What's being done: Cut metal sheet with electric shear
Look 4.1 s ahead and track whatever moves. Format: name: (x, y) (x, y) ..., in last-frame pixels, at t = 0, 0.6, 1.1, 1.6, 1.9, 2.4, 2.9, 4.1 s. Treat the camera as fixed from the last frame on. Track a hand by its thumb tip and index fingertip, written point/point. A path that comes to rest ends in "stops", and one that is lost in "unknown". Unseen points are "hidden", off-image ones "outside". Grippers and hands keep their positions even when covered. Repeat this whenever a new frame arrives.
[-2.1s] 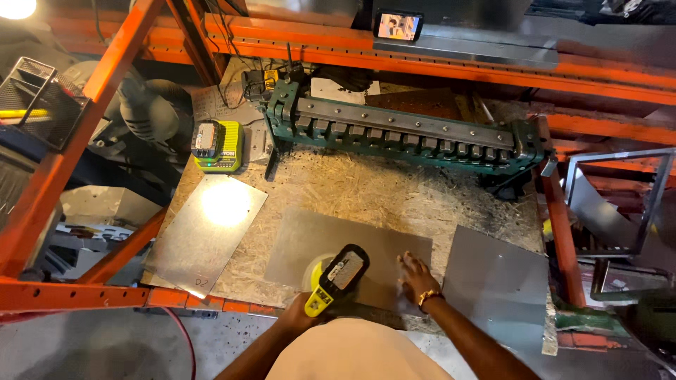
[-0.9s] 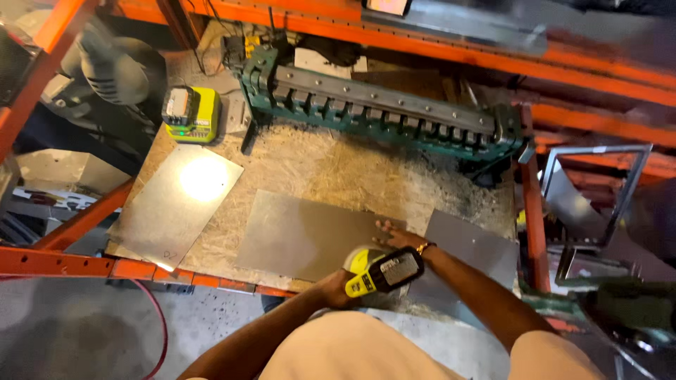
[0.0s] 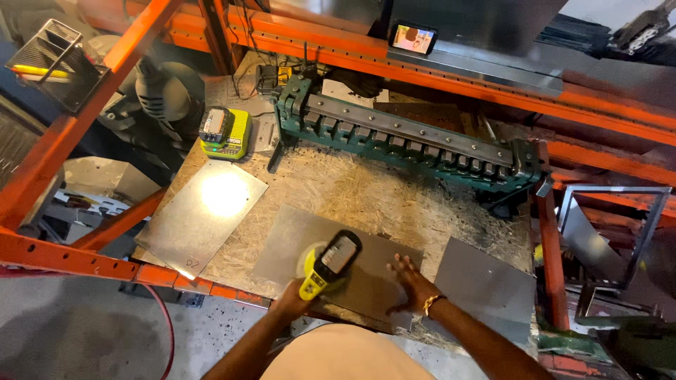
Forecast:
yellow-green cordless sander: (330, 264) (271, 242) (285, 241) (309, 237) (336, 232) (361, 253) (394, 259) (375, 238)
left hand: (323, 296)/(322, 294) (275, 277)/(268, 279) (283, 277)/(283, 274) (306, 270)/(306, 267) (326, 268)/(333, 258) (347, 283)/(344, 280) (376, 285)/(373, 281) (361, 265)/(360, 260)
right hand: (387, 317)/(387, 263) (381, 317)/(389, 263) (380, 314)/(388, 260) (382, 317)/(387, 258) (384, 309)/(399, 289) (386, 312)/(400, 301) (394, 320)/(400, 312) (391, 315)/(401, 308)

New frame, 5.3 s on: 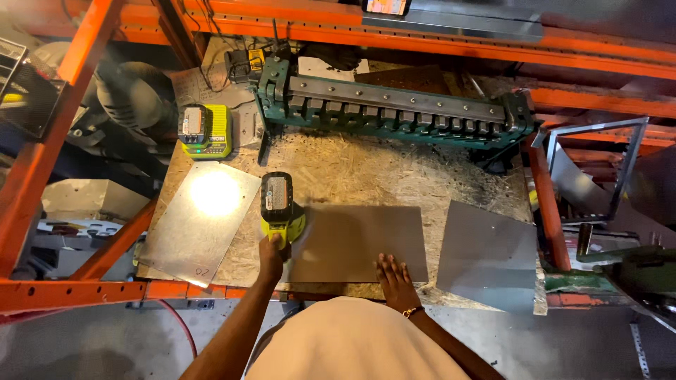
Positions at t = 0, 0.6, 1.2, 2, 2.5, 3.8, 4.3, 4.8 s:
yellow-green cordless sander: (279, 209) (279, 215) (239, 187) (244, 213) (274, 214) (301, 230) (304, 234) (307, 224)
rectangular gray metal sheet: (349, 244) (352, 254) (368, 234) (372, 245) (348, 230) (347, 237) (358, 238) (357, 237)
left hand: (277, 233)/(284, 241) (274, 239)/(281, 247) (229, 242)/(237, 237) (241, 278)/(260, 269) (271, 262)/(287, 260) (305, 259)/(312, 268) (328, 255)/(318, 259) (322, 252)/(318, 252)
right hand: (383, 284)/(374, 261) (383, 300)/(385, 281) (434, 252)/(438, 255) (418, 201)/(422, 203) (377, 247)/(369, 220) (369, 253)/(372, 221) (372, 255)/(376, 225) (371, 254)/(376, 227)

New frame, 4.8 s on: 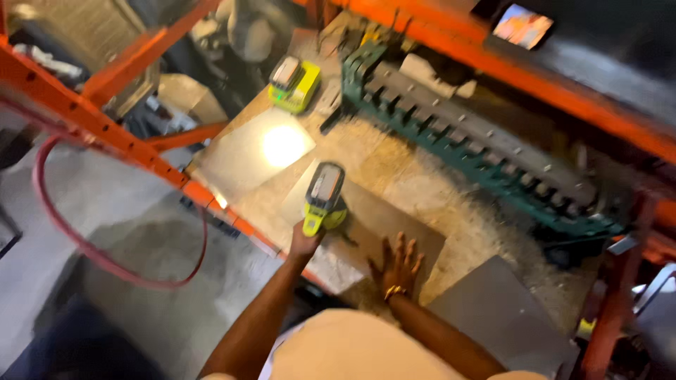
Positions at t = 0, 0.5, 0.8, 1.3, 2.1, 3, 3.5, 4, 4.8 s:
yellow-green cordless sander: (323, 197) (329, 202) (321, 189) (300, 188) (316, 181) (321, 167) (320, 168) (314, 160) (324, 189)
left hand: (323, 229)/(319, 227) (325, 232)/(324, 231) (323, 218)/(322, 214) (305, 220)/(302, 219) (322, 215)/(319, 218) (327, 197)/(327, 197) (323, 201)/(324, 201) (323, 191)/(323, 187) (326, 222)/(321, 226)

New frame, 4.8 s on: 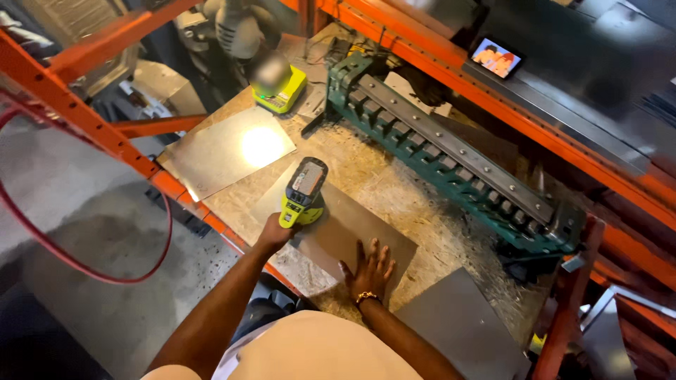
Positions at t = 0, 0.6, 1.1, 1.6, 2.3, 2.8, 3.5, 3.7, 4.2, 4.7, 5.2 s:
yellow-green cordless sander: (303, 192) (289, 211) (296, 203) (284, 212) (267, 192) (302, 180) (280, 193) (280, 204) (264, 181) (308, 199) (343, 249)
left hand: (303, 225)/(298, 229) (283, 246)/(278, 249) (290, 235)/(287, 243) (277, 244)/(274, 248) (269, 224)/(269, 226) (297, 213)/(299, 215) (277, 222)/(275, 227) (271, 238)/(269, 240) (265, 221)/(265, 221) (305, 232)/(301, 237) (330, 279)/(329, 275)
right hand: (339, 262)/(360, 239) (339, 261)/(361, 239) (339, 261)/(360, 239) (339, 262)/(360, 239) (341, 263)/(360, 238) (339, 263)/(360, 237) (341, 264)/(360, 239) (341, 263)/(361, 240) (342, 267)/(359, 240) (372, 288)/(387, 247) (382, 281)/(388, 250)

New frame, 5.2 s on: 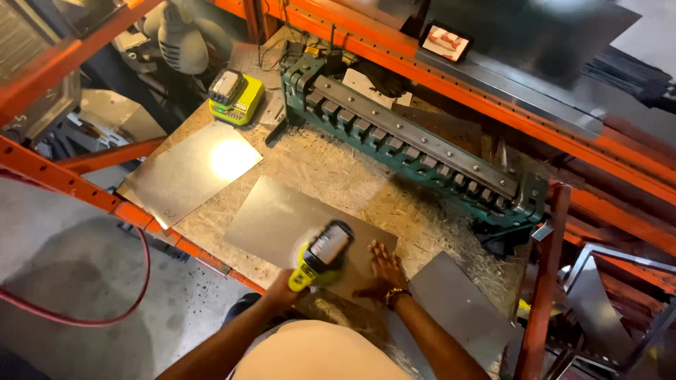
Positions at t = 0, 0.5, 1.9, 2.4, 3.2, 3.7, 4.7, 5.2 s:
yellow-green cordless sander: (321, 254) (348, 224) (290, 206) (319, 258) (323, 217) (266, 227) (311, 238) (360, 242)
left hand: (312, 287)/(312, 283) (343, 254)/(339, 251) (289, 236)/(285, 243) (309, 293)/(313, 288) (322, 248)/(318, 245) (270, 260)/(266, 264) (310, 272)/(306, 273) (351, 272)/(348, 269)
right hand: (365, 280)/(366, 248) (365, 299)/(369, 245) (358, 298)/(369, 246) (351, 299)/(372, 246) (353, 301)/(370, 247) (352, 299)/(369, 245) (352, 300)/(370, 246) (365, 282)/(370, 250)

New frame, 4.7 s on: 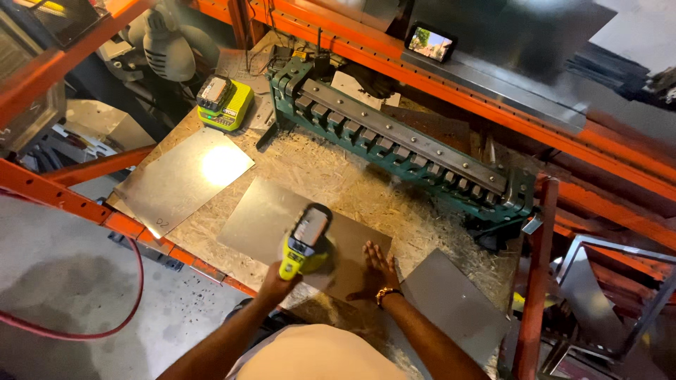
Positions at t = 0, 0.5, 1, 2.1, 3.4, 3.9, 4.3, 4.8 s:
yellow-green cordless sander: (305, 241) (354, 243) (312, 216) (284, 195) (314, 215) (251, 222) (254, 196) (304, 210)
left hand: (305, 275)/(302, 276) (347, 273)/(343, 270) (311, 244)/(308, 243) (286, 226)/(284, 230) (317, 246)/(314, 244) (255, 258)/(252, 262) (261, 229)/(255, 232) (303, 241)/(299, 246)
right hand: (348, 301)/(364, 246) (361, 282)/(365, 251) (349, 302)/(367, 246) (347, 300)/(367, 248) (352, 302)/(362, 244) (332, 280)/(365, 246) stops

